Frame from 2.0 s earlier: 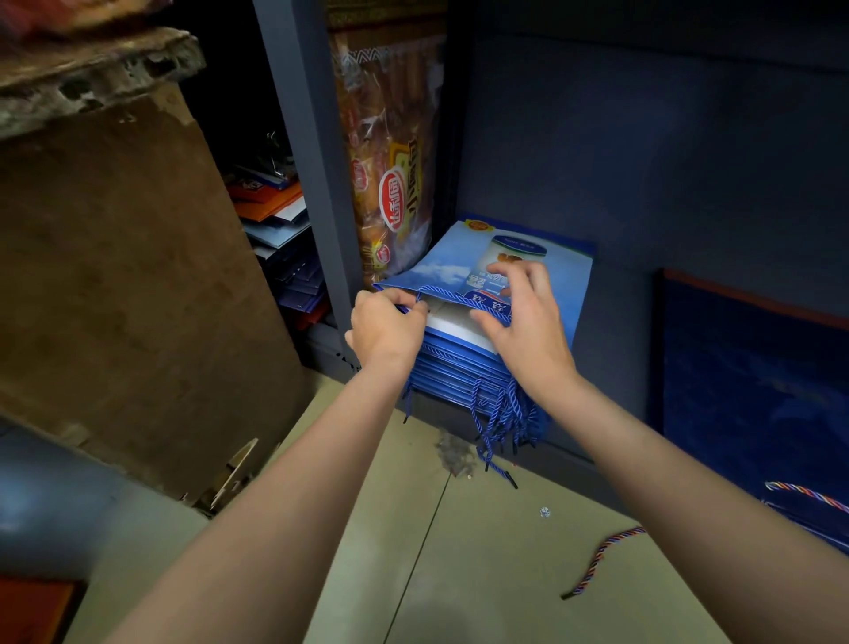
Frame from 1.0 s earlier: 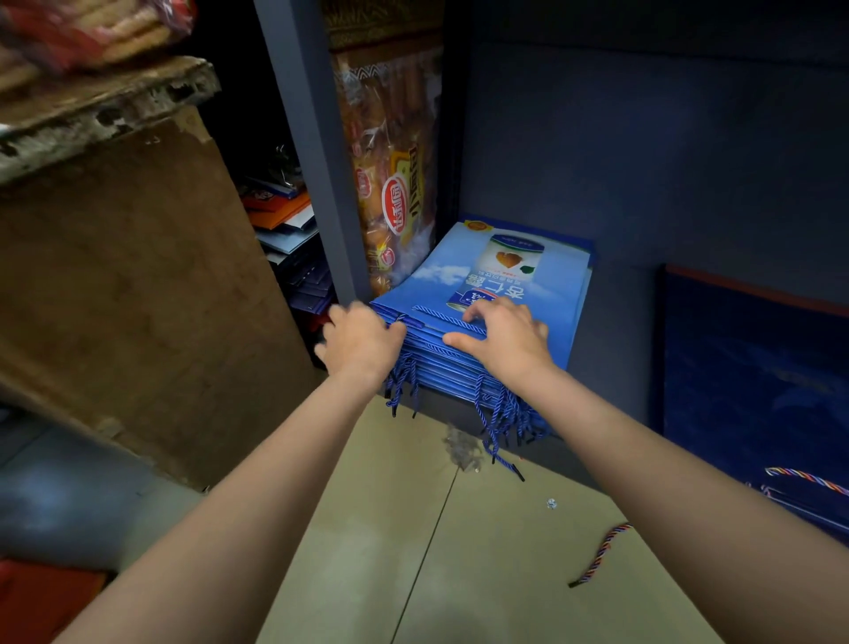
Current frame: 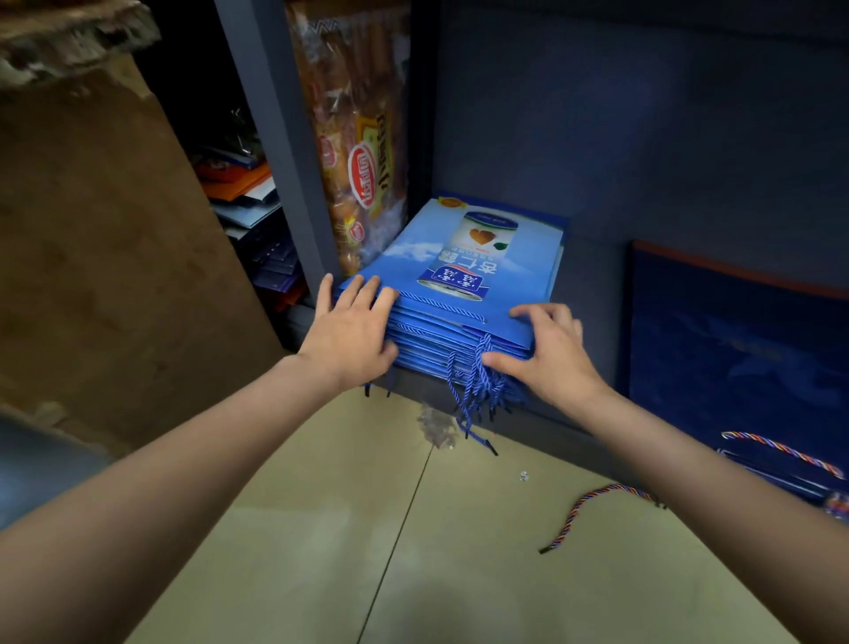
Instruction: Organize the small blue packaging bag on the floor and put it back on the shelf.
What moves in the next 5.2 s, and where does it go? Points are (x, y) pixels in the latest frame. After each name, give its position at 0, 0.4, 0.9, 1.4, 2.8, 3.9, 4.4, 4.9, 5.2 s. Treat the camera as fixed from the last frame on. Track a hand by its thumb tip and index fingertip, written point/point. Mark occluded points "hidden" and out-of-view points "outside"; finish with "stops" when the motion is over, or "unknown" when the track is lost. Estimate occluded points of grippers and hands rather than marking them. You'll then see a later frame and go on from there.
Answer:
left hand: (394, 332)/(391, 284) (515, 348)/(469, 283) (474, 367)/(476, 299) (476, 375)/(474, 302) (470, 302)/(452, 271) (465, 306)/(447, 273) (456, 339)/(460, 290) (361, 344)/(366, 282) (381, 349)/(345, 342)
right hand: (481, 352)/(506, 308) (522, 414)/(527, 382) (516, 431)/(504, 376) (554, 410)/(531, 383) (462, 310)/(495, 272) (491, 352)/(524, 306) (509, 352)/(517, 340) (476, 364)/(465, 304) (447, 353)/(461, 301)

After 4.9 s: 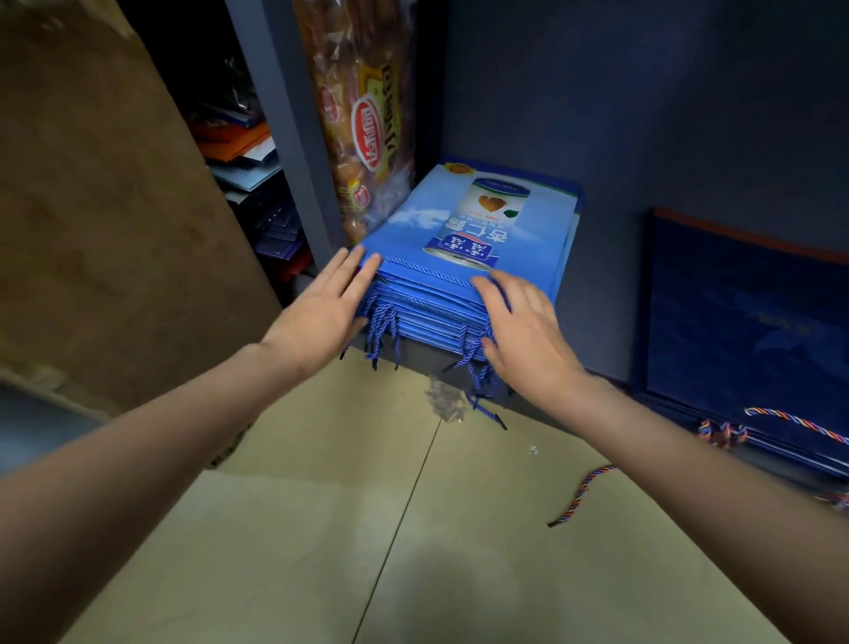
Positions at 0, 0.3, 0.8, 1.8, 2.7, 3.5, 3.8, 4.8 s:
left hand: (368, 314)/(372, 250) (389, 320)/(352, 313) (353, 323)/(335, 334) (365, 288)/(350, 307) (374, 323)/(356, 320) (380, 325)/(329, 288) (384, 330)/(338, 288) (393, 347)/(402, 261)
right hand: (487, 336)/(477, 273) (457, 324)/(472, 270) (464, 332)/(467, 259) (457, 330)/(467, 257) (467, 340)/(467, 257) (437, 330)/(412, 244) (429, 321)/(410, 223) (464, 346)/(445, 253)

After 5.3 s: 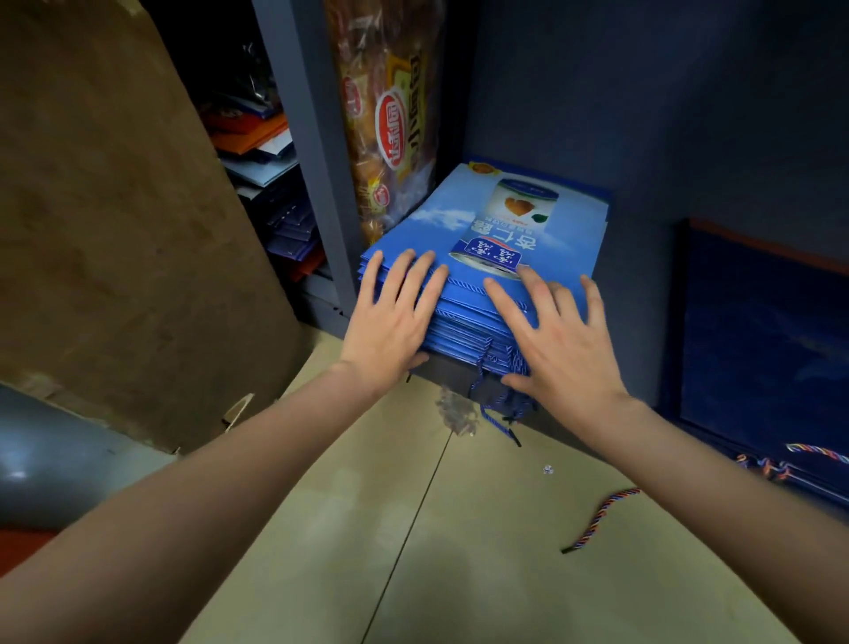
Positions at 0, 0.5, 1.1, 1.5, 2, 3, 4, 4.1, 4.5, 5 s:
left hand: (415, 361)/(426, 267) (444, 347)/(438, 267) (462, 306)/(449, 277) (500, 337)/(520, 256) (600, 306)/(579, 241) (562, 356)/(560, 267) (585, 364)/(553, 294) (595, 354)/(560, 293) (589, 307)/(562, 312) (580, 334)/(552, 302)
right hand: (513, 392)/(504, 283) (517, 354)/(542, 275) (542, 350)/(542, 327) (519, 379)/(571, 289) (646, 235)/(615, 228) (650, 242)/(610, 242) (629, 237)/(582, 267) (634, 225)/(569, 254) (640, 176)/(576, 205) (639, 138)/(602, 177)

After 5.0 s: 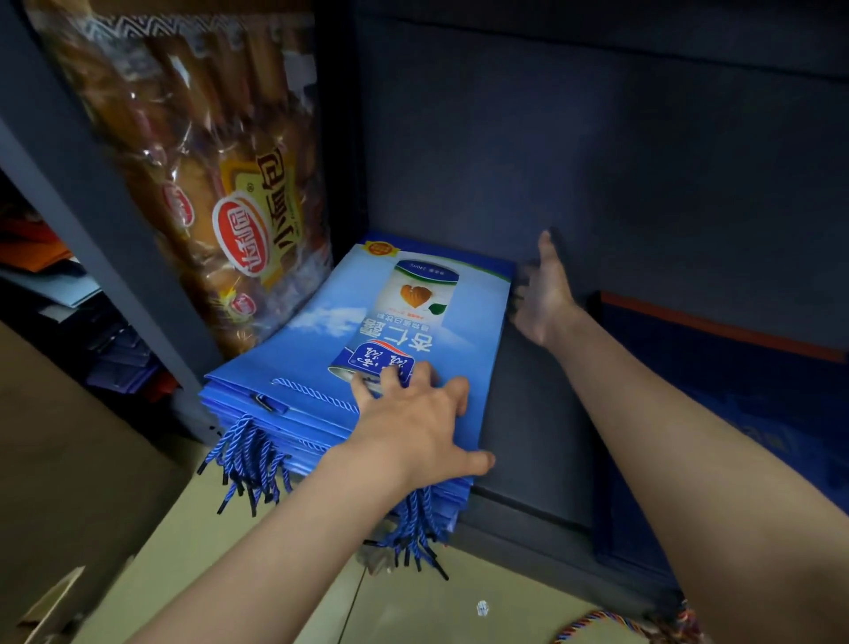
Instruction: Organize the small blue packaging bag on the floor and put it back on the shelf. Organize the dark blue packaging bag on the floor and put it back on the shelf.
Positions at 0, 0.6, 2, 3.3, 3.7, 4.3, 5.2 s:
stack of dark blue paper bags: (756, 438) (756, 438) (756, 438) (756, 438) (746, 454) (739, 449) (739, 448)
left hand: (492, 453)/(461, 410) (348, 515)/(365, 379) (276, 492)/(306, 387) (639, 555)/(613, 429) (645, 580)/(638, 459) (628, 563)/(624, 454) (635, 580)/(629, 447)
right hand: (535, 224)/(509, 257) (452, 439)/(456, 390) (432, 538)/(449, 400) (812, 590)/(839, 467) outside outside outside

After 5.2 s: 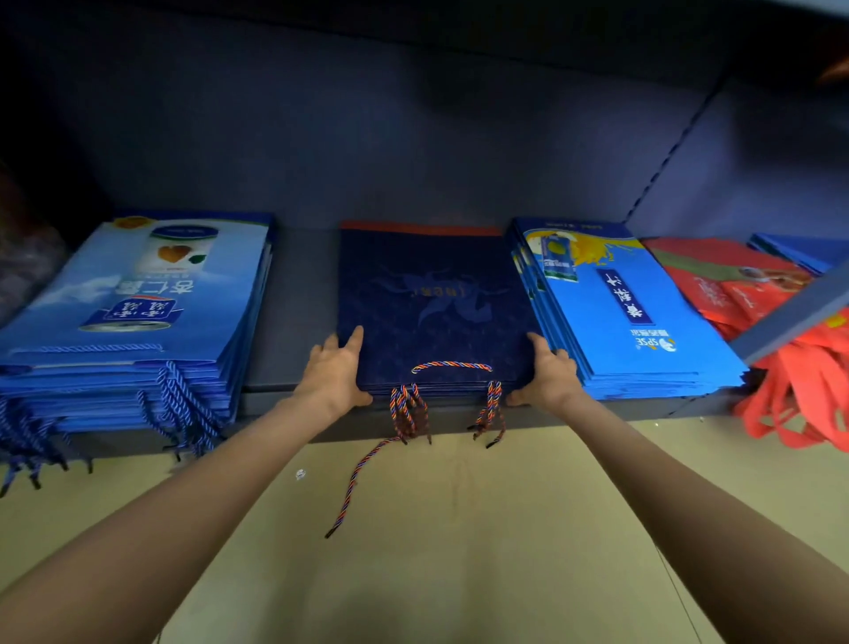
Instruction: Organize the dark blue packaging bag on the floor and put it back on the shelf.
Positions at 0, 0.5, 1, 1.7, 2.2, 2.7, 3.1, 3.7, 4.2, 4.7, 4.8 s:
stack of dark blue paper bags: (435, 303) (368, 302) (362, 304) (363, 307) (363, 307) (356, 309) (361, 310) (370, 300) (364, 298) stops
left hand: (371, 400)/(357, 321) (290, 402)/(278, 328) (268, 386)/(289, 323) (345, 404)/(326, 345) (292, 397)/(324, 348) (278, 394)/(322, 348) (326, 399)/(305, 379) (370, 352)/(365, 330) (356, 301)/(344, 307) (369, 331)/(354, 310) (368, 321)/(355, 313)
right hand: (504, 398)/(528, 331) (438, 395)/(458, 326) (445, 399)/(453, 337) (393, 404)/(426, 405) (393, 504)/(395, 494) (353, 516)/(348, 514) (537, 391)/(541, 396) (471, 414)/(463, 409) (439, 398)/(435, 388) (439, 358)/(434, 347) (437, 382)/(433, 374)

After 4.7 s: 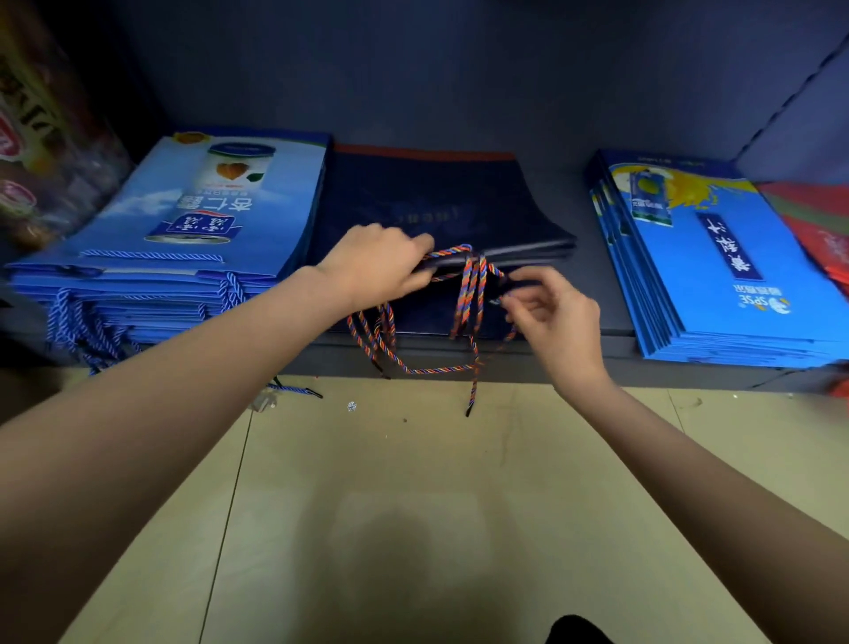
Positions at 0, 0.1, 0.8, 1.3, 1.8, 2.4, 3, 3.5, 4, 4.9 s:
left hand: (433, 263)/(418, 240) (433, 253)/(418, 244) (435, 263)/(423, 256) (436, 262)/(423, 256) (432, 319)/(430, 266) (435, 335)/(453, 268) (440, 324)/(449, 263) (428, 298)/(448, 291) (431, 293)/(426, 306) (406, 317)/(429, 307)
right hand: (508, 299)/(505, 285) (503, 325)/(499, 316) (485, 321)/(484, 315) (495, 340)/(490, 333) (485, 326)/(485, 337) (480, 336)/(477, 329) (460, 320)/(460, 317) (488, 292)/(488, 290) (489, 286)/(491, 288) (482, 307)/(467, 303)

